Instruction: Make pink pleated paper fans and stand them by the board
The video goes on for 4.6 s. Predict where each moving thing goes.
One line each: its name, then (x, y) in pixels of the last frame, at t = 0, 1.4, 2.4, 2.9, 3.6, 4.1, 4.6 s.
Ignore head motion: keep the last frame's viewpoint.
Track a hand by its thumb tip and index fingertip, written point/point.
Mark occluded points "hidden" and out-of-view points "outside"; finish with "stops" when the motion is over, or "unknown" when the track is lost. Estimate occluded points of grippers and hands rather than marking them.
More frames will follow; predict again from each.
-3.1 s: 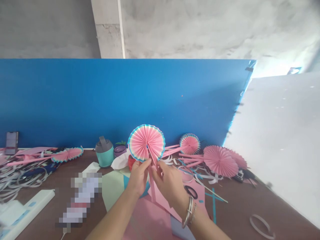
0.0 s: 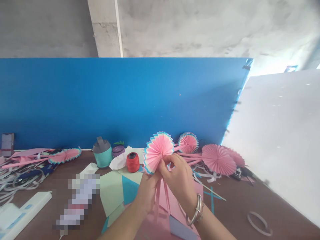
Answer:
pink pleated fan with blue rim: (158, 153) (156, 143) (154, 141) (155, 146) (155, 145) (148, 144) (156, 145)
left hand: (166, 169)/(164, 157) (160, 163)/(161, 164) (155, 167)/(157, 165) (159, 166)/(159, 172) (158, 166)/(156, 173) (154, 164)/(153, 168) (154, 165)/(153, 168)
right hand: (164, 160)/(164, 165) (161, 163)/(162, 170) (167, 150)/(167, 151) (167, 151)/(166, 154) (159, 161)/(160, 159) (154, 165)/(154, 166) (160, 157)/(159, 156)

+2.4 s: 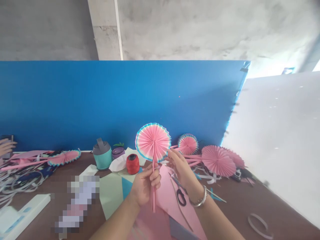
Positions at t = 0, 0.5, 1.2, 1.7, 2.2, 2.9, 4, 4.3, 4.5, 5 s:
pink pleated fan with blue rim: (154, 142) (155, 148) (155, 147) (148, 145) (156, 146) (153, 146) (161, 150) (155, 148) (153, 148) (151, 147)
left hand: (155, 169)/(157, 167) (159, 168)/(159, 174) (158, 168)/(156, 174) (154, 165)/(152, 169) (154, 167)/(153, 170) (153, 167)/(152, 171) (157, 170)/(152, 174) (156, 169)/(152, 173) stops
right hand: (167, 151)/(166, 152) (166, 152)/(166, 155) (159, 162)/(160, 161) (153, 166)/(154, 167) (159, 159)/(159, 157) (153, 165)/(155, 170) (177, 146)/(176, 142) (170, 150)/(172, 152) (168, 152)/(168, 153) (161, 156)/(161, 158)

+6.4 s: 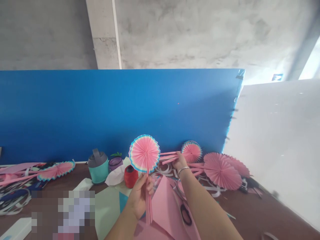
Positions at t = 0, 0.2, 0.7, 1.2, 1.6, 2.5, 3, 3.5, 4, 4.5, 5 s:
pink pleated fan with blue rim: (145, 154) (143, 154) (134, 151) (150, 151) (162, 133) stops
pink pleated fan with blue rim: (191, 151) (188, 149) (154, 153) (156, 153) (165, 135) stops
pink pleated fan with blue rim: (222, 171) (222, 171) (222, 171) (222, 171) (222, 171) (222, 171) (222, 171) (222, 171) (223, 171) (221, 168) (221, 160)
left hand: (148, 173)/(146, 178) (147, 172)/(146, 177) (148, 167)/(148, 167) (157, 172)/(155, 170) (156, 169)/(154, 163) (154, 176)/(151, 171) (154, 177)/(153, 172) (157, 178)/(157, 174) (160, 181)/(162, 177) (160, 182)/(162, 178) (166, 179)/(170, 175)
right hand: (176, 149)/(175, 150) (174, 150)/(172, 150) (156, 177)/(153, 180) (156, 183)/(155, 174) (161, 157)/(160, 155) unknown

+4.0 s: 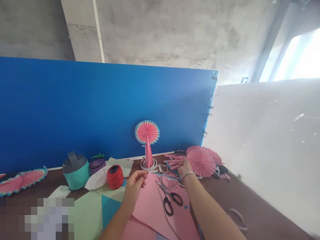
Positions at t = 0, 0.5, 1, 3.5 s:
pink pleated fan with blue rim: (201, 162) (199, 159) (199, 153) (176, 131)
pink pleated fan with blue rim: hidden hidden (203, 154) (165, 131)
left hand: (144, 178)/(146, 174) (144, 179)/(147, 175) (150, 176)/(153, 171) (168, 138)/(167, 139)
right hand: (183, 154)/(181, 155) (184, 150)/(181, 149) (182, 150)/(181, 150) (175, 143)/(174, 146)

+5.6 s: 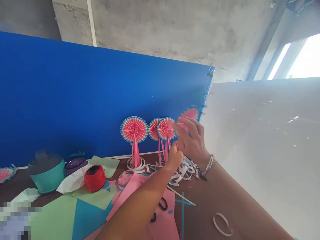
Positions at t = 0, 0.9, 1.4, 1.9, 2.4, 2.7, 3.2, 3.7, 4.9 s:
pink pleated fan with blue rim: (134, 130) (135, 130) (134, 130) (135, 129) (137, 126) (152, 130) stops
pink pleated fan with blue rim: (167, 129) (161, 131) (161, 131) (161, 130) (162, 131) (165, 130) stops
pink pleated fan with blue rim: (189, 120) (172, 128) stops
left hand: (183, 147)/(183, 142) (143, 155)/(143, 149) (137, 149)/(135, 148) (137, 144)/(137, 145) (140, 141)/(141, 144) (152, 145)/(152, 146) (152, 148)/(151, 148) (136, 167)/(141, 165) (153, 162)/(157, 157)
right hand: (181, 132)/(172, 128) (158, 148)/(160, 152) (158, 148)/(159, 149) (159, 146)/(159, 146) (160, 146)/(161, 146) (161, 147)/(162, 147) (162, 150)/(162, 150) (161, 166)/(158, 167) (164, 175)/(163, 176)

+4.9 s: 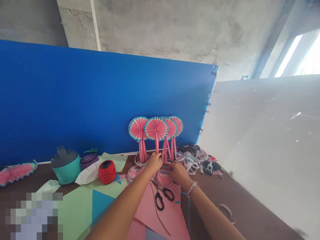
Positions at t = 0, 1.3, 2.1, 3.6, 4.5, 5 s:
pink paper sheet: (151, 202) (150, 200) (142, 200) (152, 190) (155, 180) (143, 202)
large pink paper sheet: (136, 231) (136, 231) (136, 231) outside outside outside
thin whitish backing strip: (156, 210) (156, 210) (156, 210) (156, 210) (146, 196) hidden
left hand: (159, 158)/(162, 153) (128, 194)/(132, 177) (119, 190)/(121, 180) (114, 194)/(122, 185) (115, 194)/(122, 185) (86, 193)/(94, 185)
right hand: (170, 170)/(169, 171) (180, 161)/(180, 155) (154, 185)/(153, 176) (136, 227)/(133, 209) (168, 160)/(161, 156) (147, 184)/(141, 182)

